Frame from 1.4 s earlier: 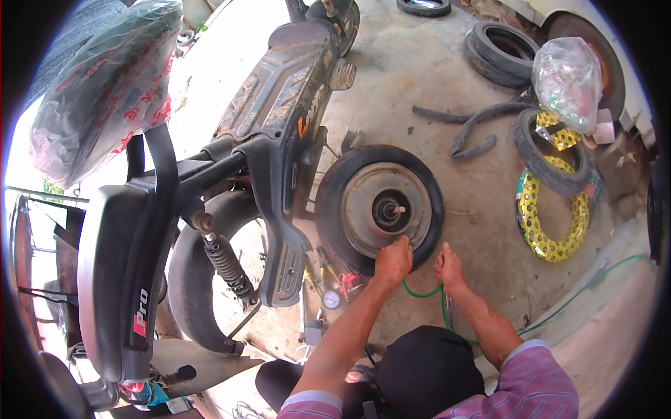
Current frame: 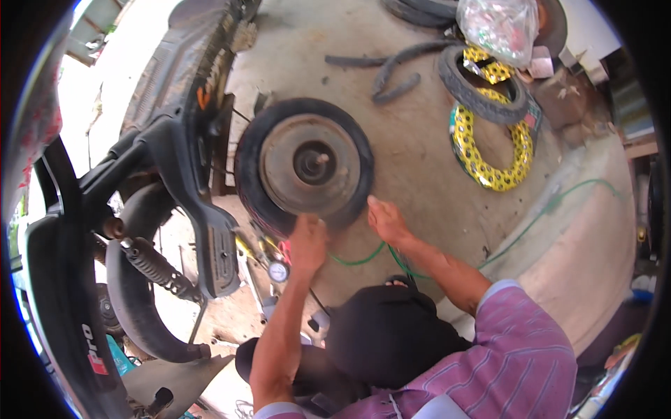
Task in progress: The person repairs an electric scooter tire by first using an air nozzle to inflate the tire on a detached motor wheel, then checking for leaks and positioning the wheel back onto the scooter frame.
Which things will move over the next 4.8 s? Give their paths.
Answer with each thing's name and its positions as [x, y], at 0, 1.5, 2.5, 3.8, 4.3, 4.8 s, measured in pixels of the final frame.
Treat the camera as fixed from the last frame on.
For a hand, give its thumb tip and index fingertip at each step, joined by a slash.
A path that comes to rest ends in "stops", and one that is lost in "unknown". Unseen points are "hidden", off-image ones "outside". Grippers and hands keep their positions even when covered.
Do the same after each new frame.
red tire inflator gun with gauge: [283, 259] [283, 259] [276, 273] [269, 290] [271, 289] [271, 280]
green air hose: [367, 258] [384, 280] [385, 278] [366, 292] [369, 295] [371, 297]
left hand: [320, 224]/[318, 222] [302, 288]/[292, 288] [266, 295]/[261, 298] [300, 286]/[294, 281] [291, 283]/[294, 287] [298, 273]/[298, 277]
right hand: [371, 197]/[376, 220] [360, 247]/[355, 253] [356, 249]/[355, 256] [335, 282]/[333, 278] [332, 288]/[331, 282] [328, 281]/[334, 278]

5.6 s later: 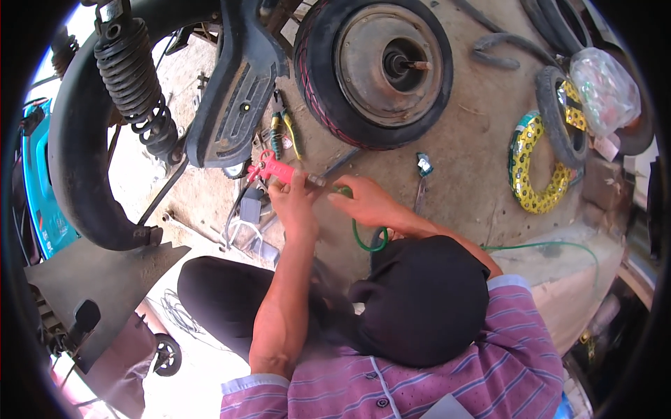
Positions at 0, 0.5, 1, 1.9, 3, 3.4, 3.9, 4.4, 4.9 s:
red tire inflator gun with gauge: [275, 169] [280, 169] [277, 169] [277, 172] [278, 169] [276, 169] [277, 170] [284, 166] [288, 166]
green air hose: [365, 241] [366, 237] [370, 242] [362, 240] [364, 232] [364, 228] [373, 222] [381, 218] [379, 219]

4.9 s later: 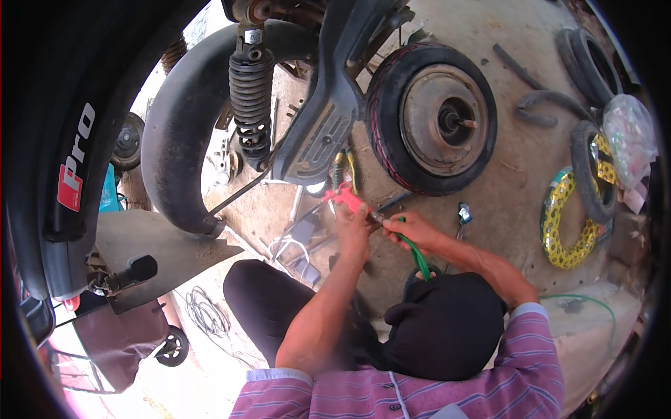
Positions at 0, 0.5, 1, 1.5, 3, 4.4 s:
red tire inflator gun with gauge: [346, 198] [346, 198] [347, 197] [347, 196] [357, 205] [359, 230]
green air hose: [418, 257] [419, 262] [421, 257] [422, 255] [430, 267] [442, 257]
left hand: [363, 205]/[356, 205] [363, 206]/[356, 206] [364, 204]/[359, 204] [361, 202]/[359, 202] [386, 211]/[383, 216] [293, 251]/[301, 252]
right hand: [384, 224]/[387, 236] [385, 229]/[394, 229] [386, 225]/[391, 231] [387, 219]/[387, 234] [399, 238]/[408, 233] [405, 252]/[407, 251]

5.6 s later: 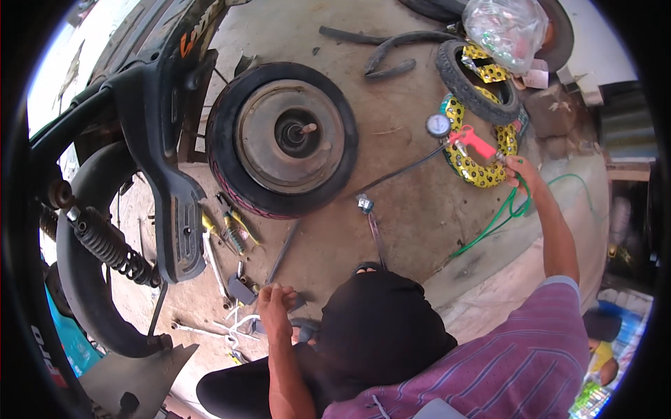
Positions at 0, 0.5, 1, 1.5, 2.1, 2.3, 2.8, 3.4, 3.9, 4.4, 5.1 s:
motor wheel with black tire: [283, 139] [283, 139] [283, 139] [283, 139] [289, 141] [294, 146] [297, 172] [298, 197] [302, 188] [295, 195] [290, 252]
red tire inflator gun with gauge: [468, 139] [534, 163] [506, 175] [506, 175] [506, 175] [506, 175] [506, 175] [506, 175] [506, 175] [506, 175] hidden
green air hose: [507, 209] [518, 224] [493, 342] stops
left hand: [275, 284]/[279, 287] [284, 281]/[286, 281] [283, 278]/[285, 279] [281, 282]/[282, 282] [280, 279]/[281, 277] [273, 276]/[273, 274] [254, 266]/[246, 260] [253, 250]/[246, 242] [267, 250]/[256, 243] [272, 254]/[262, 247] [245, 298]/[255, 292]
right hand: [507, 158]/[501, 165] [559, 183]/[554, 187] [514, 142]/[518, 144] [307, 69]/[321, 62] [291, 70]/[302, 63] [306, 88]/[321, 68] [336, 139]/[350, 95] [371, 169]/[352, 105] [372, 156]/[355, 111] [367, 181]/[337, 128] [350, 289]/[320, 254]

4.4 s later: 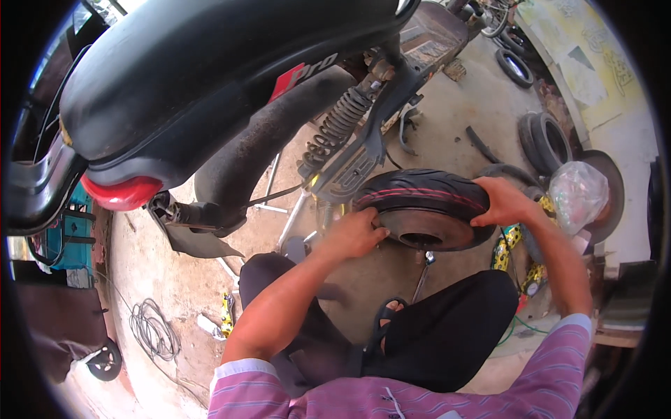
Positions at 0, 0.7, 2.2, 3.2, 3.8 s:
motor wheel with black tire: [423, 209] [390, 242] [349, 259] [330, 249] [299, 238]
left hand: [384, 234]/[372, 227] [341, 247]/[342, 253] [289, 228]/[309, 227] [278, 235]/[291, 235] [256, 239]/[252, 230]
right hand: [476, 224]/[474, 189] [436, 277]/[442, 241] [393, 170]/[391, 177] [363, 218]/[369, 224] [334, 213]/[339, 217]

